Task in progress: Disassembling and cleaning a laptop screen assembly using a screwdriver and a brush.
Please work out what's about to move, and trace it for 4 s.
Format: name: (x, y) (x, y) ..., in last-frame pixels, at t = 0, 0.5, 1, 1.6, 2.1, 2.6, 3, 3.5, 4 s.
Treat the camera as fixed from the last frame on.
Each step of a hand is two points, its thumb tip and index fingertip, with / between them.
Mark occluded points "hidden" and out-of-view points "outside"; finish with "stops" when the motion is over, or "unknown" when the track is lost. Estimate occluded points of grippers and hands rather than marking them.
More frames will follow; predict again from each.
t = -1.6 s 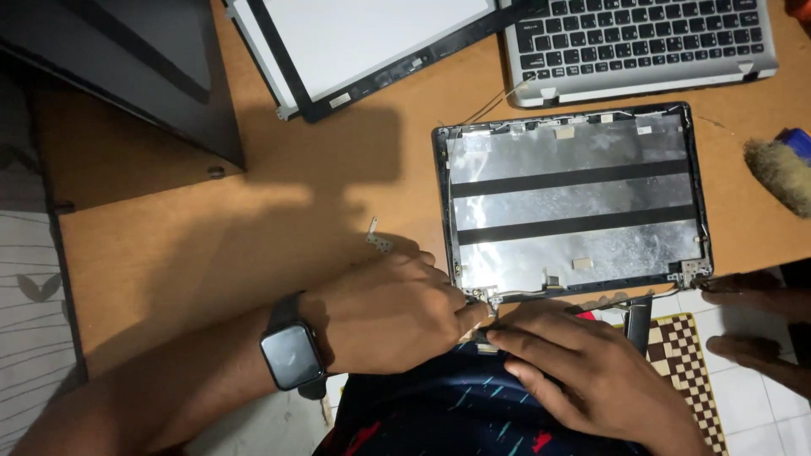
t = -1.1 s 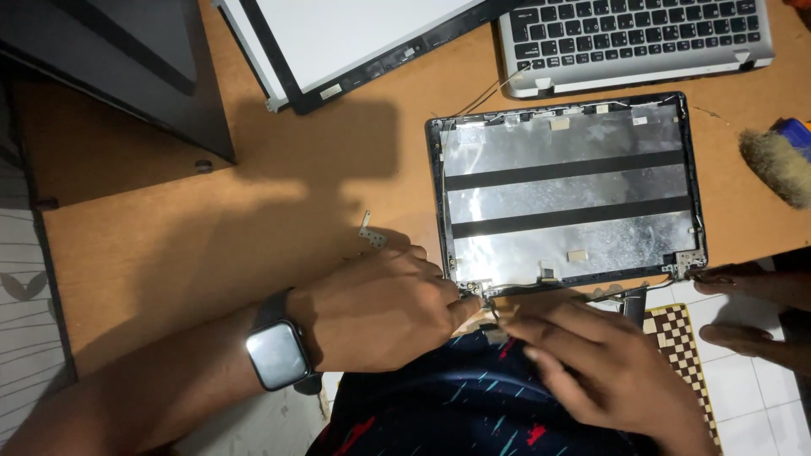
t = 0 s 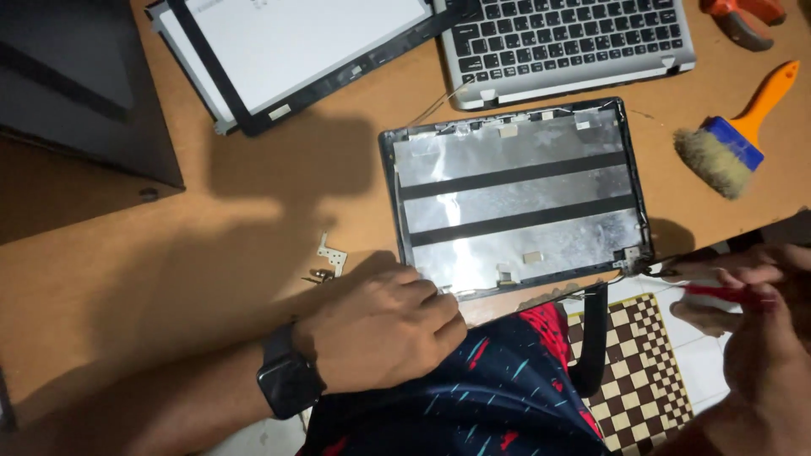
red-handled screwdriver: (725, 294) (655, 319) (579, 347) (767, 296) (753, 237) (737, 228) (706, 228) (695, 226) (684, 229)
left hand: (443, 306)/(430, 327) (429, 310)/(429, 320) (408, 308)/(425, 315) (525, 343)/(564, 326) (572, 323)/(603, 272) (560, 328)/(583, 274) (557, 322)/(586, 273) (570, 324)/(598, 269) (571, 322)/(594, 270)
right hand: (747, 272)/(750, 258) (560, 306)/(573, 290) (580, 373)/(553, 343) (774, 294)/outside (752, 236)/(784, 215) (735, 224)/(769, 202) (714, 220)/(728, 227) (704, 222)/(737, 223) (706, 233)/(722, 236)

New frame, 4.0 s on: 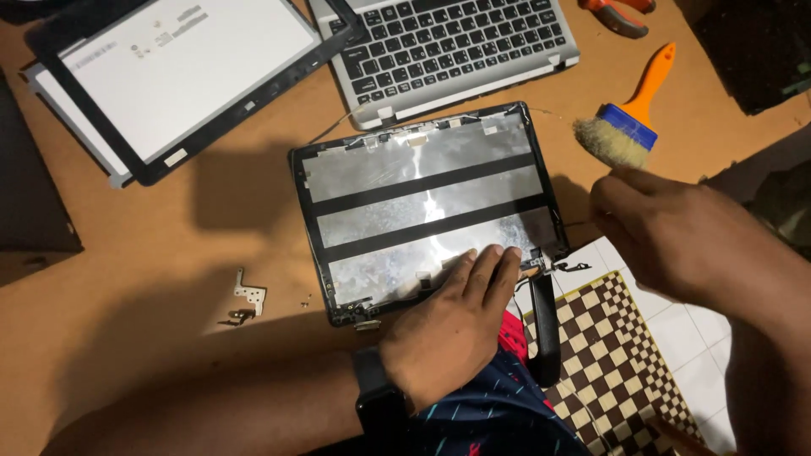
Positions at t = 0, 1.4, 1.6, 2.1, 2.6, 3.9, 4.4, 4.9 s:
red-handled screwdriver: (588, 222) (598, 210) (594, 222) (596, 211) (616, 211) (622, 241) hidden hidden
left hand: (499, 326)/(514, 273) (495, 325)/(496, 290) (502, 328)/(505, 274) (498, 324)/(511, 269) (503, 328)/(517, 263) (408, 256)/(426, 232) (287, 317)/(290, 314) (195, 302)/(195, 282)
right hand: (607, 223)/(621, 225) (576, 223)/(583, 219) (564, 230)/(575, 224) (569, 226)/(578, 218) (572, 226)/(575, 219) (588, 238)/(614, 223) unknown

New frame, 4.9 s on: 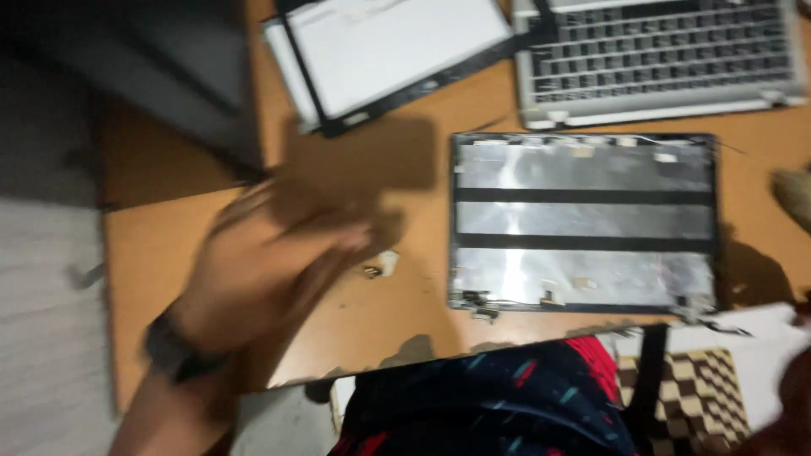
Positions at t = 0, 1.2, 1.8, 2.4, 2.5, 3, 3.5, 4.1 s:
red-handled screwdriver: hidden (799, 315) (801, 320) (784, 329) (793, 318) (762, 317) (761, 316) (743, 304)
left hand: (370, 255)/(372, 238) (503, 347)/(535, 321) (514, 351)/(532, 314) (518, 350)/(534, 314) (520, 348)/(534, 312) (522, 345)/(526, 309) (517, 344)/(530, 311) (510, 356)/(523, 314)
right hand: outside/(745, 256) (754, 310)/(772, 301) (751, 313)/(772, 303) (742, 316)/(772, 303) (733, 319)/outside (778, 340)/(790, 317) (705, 410)/(764, 321) (755, 325)/(762, 289)

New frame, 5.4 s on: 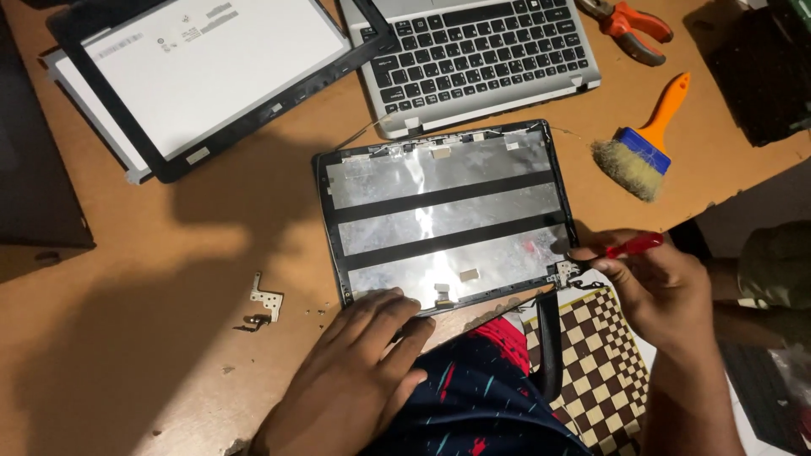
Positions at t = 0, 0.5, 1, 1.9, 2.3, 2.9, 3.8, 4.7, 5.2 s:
red-handled screwdriver: (623, 250) (647, 245) (527, 347) (578, 293) (641, 272) (636, 274) (634, 281) (604, 271) (605, 276)
left hand: (427, 374)/(431, 325) (425, 374)/(431, 326) (431, 368)/(438, 338) (283, 308)/(280, 300) (274, 333)/(264, 352) (418, 340)/(429, 321) (431, 358)/(434, 321) (437, 363)/(433, 327) (438, 362)/(434, 323)
right hand: (598, 271)/(599, 258) (609, 267)/(610, 248) (469, 347)/(466, 342) (514, 296)/(521, 290) (636, 277)/(608, 264) (649, 267)/(651, 262) (615, 275)/(621, 269) (602, 286)/(611, 249) (585, 296)/(595, 275)

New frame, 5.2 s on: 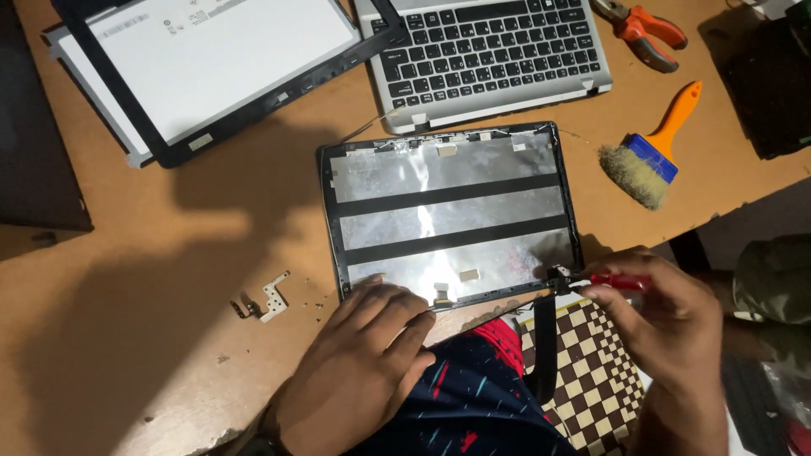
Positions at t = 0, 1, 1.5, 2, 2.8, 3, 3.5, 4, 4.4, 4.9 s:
red-handled screwdriver: (606, 280) (616, 264) (616, 266) (644, 306) (637, 282) (646, 286) (632, 271) (628, 271) (629, 271) (614, 270)
left hand: (435, 359)/(432, 320) (436, 360)/(431, 324) (435, 359)/(434, 323) (451, 364)/(450, 323) (267, 326)/(270, 336) (281, 315)/(283, 317) (291, 305)/(297, 297) (292, 306)/(290, 300) (296, 304)/(278, 321) (298, 306)/(270, 337)
right hand: (585, 299)/(596, 278) (590, 278)/(597, 260) (588, 280)/(603, 264) (599, 304)/(612, 298) (590, 273)/(615, 265) (608, 275)/(631, 273) (608, 276)/(630, 267) (600, 275)/(623, 267) (597, 275)/(623, 267) (620, 277)/(631, 262)

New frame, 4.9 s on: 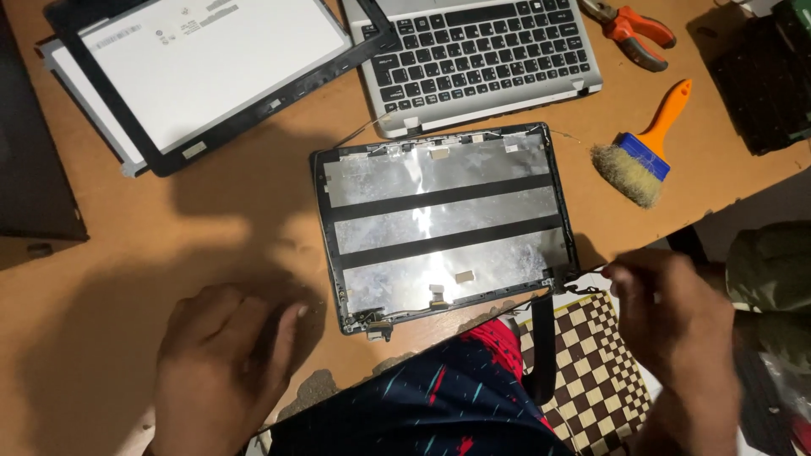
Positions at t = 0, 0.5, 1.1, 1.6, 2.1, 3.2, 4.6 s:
red-handled screwdriver: (606, 269) (601, 271) (597, 271) (596, 274) (612, 260) (625, 263) (627, 274)
left hand: (291, 309)/(263, 341) (296, 310)/(266, 339) (296, 317)/(297, 307) (301, 316)/(296, 309) (299, 316)/(299, 304) (306, 317)/(299, 313) (307, 321)/(303, 304)
right hand: (612, 275)/(622, 260) (611, 293)/(624, 286) (620, 285)/(617, 278) (583, 289)/(594, 271) (585, 276)/(597, 255) stops

